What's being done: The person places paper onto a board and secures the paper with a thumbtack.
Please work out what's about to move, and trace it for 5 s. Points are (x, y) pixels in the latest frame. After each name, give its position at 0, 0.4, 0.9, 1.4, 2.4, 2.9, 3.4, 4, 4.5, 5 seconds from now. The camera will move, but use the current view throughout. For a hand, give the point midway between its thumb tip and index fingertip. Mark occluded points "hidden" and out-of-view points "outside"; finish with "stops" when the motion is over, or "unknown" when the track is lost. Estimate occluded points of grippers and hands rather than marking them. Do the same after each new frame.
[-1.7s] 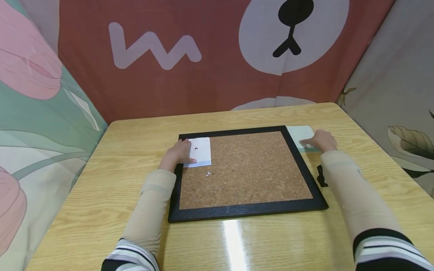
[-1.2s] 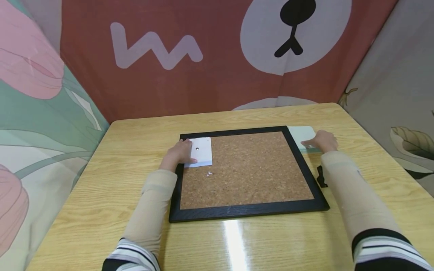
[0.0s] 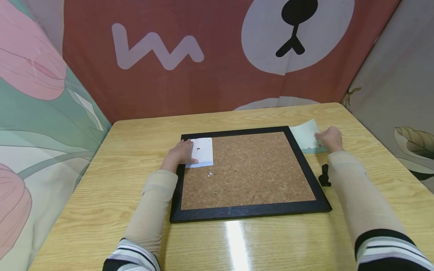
pale green note paper: (307, 136) (308, 135) (310, 131) (296, 130) (266, 128) (248, 137) (236, 151) (227, 160) (219, 167) (211, 175)
right hand: (320, 137) (323, 135) (324, 128) unknown

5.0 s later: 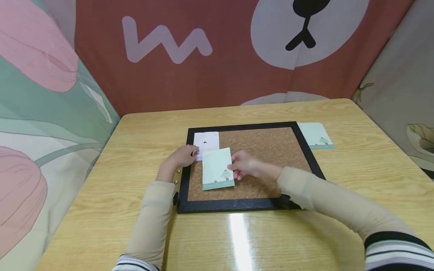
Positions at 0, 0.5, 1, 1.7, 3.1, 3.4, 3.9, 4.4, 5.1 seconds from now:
pale green note paper: (218, 169) (209, 174) (205, 178) stops
left hand: (198, 157) (204, 157) (204, 162) (204, 165) (203, 166) (202, 167) (200, 167) (190, 164) (180, 171)
right hand: (229, 168) (220, 174) (217, 178) (218, 179) (217, 183) stops

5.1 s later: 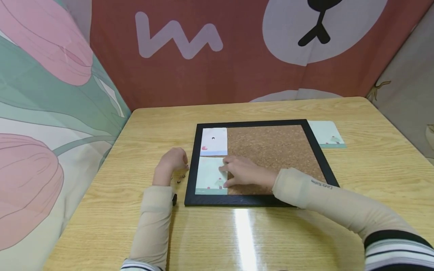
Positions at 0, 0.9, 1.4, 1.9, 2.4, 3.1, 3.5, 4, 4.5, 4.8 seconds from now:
small metal thumbtack: (187, 167) (187, 167) (187, 165) (188, 166) (188, 163) (189, 162) (190, 161) (190, 159) (192, 158) (198, 158)
left hand: (188, 166) (187, 168) (189, 166) (189, 167) (190, 161) (190, 162) (191, 161) (191, 160) (192, 158) (197, 158)

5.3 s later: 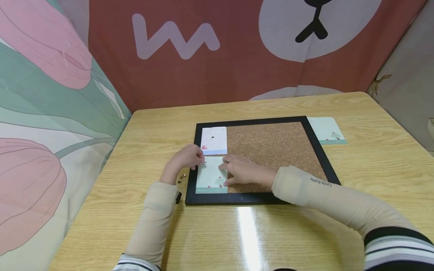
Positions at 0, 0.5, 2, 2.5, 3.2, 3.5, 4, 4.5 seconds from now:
small metal thumbtack: (205, 162) (210, 167) (211, 169) stops
left hand: (204, 162) (209, 167) (209, 170) (211, 171) (211, 171) (210, 171) (210, 171) (200, 167)

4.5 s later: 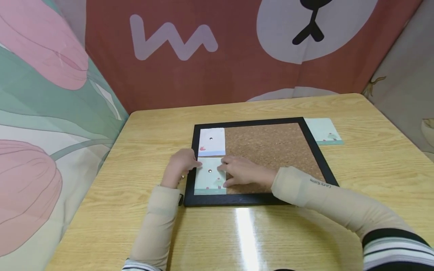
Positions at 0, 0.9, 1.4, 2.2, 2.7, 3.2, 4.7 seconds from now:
right hand: (222, 179) (231, 163) (253, 145) (305, 124) (326, 127) (331, 137) (333, 137)

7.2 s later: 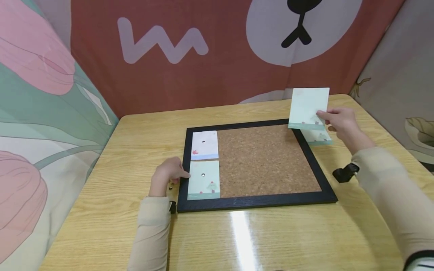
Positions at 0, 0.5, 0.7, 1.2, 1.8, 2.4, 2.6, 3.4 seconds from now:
pale green note paper: (309, 108) (278, 123) (266, 131) (250, 145) (236, 165) (237, 176) stops
right hand: (321, 114) (290, 129) (280, 138) (263, 153) (251, 170) (252, 180) (252, 181) (241, 181)

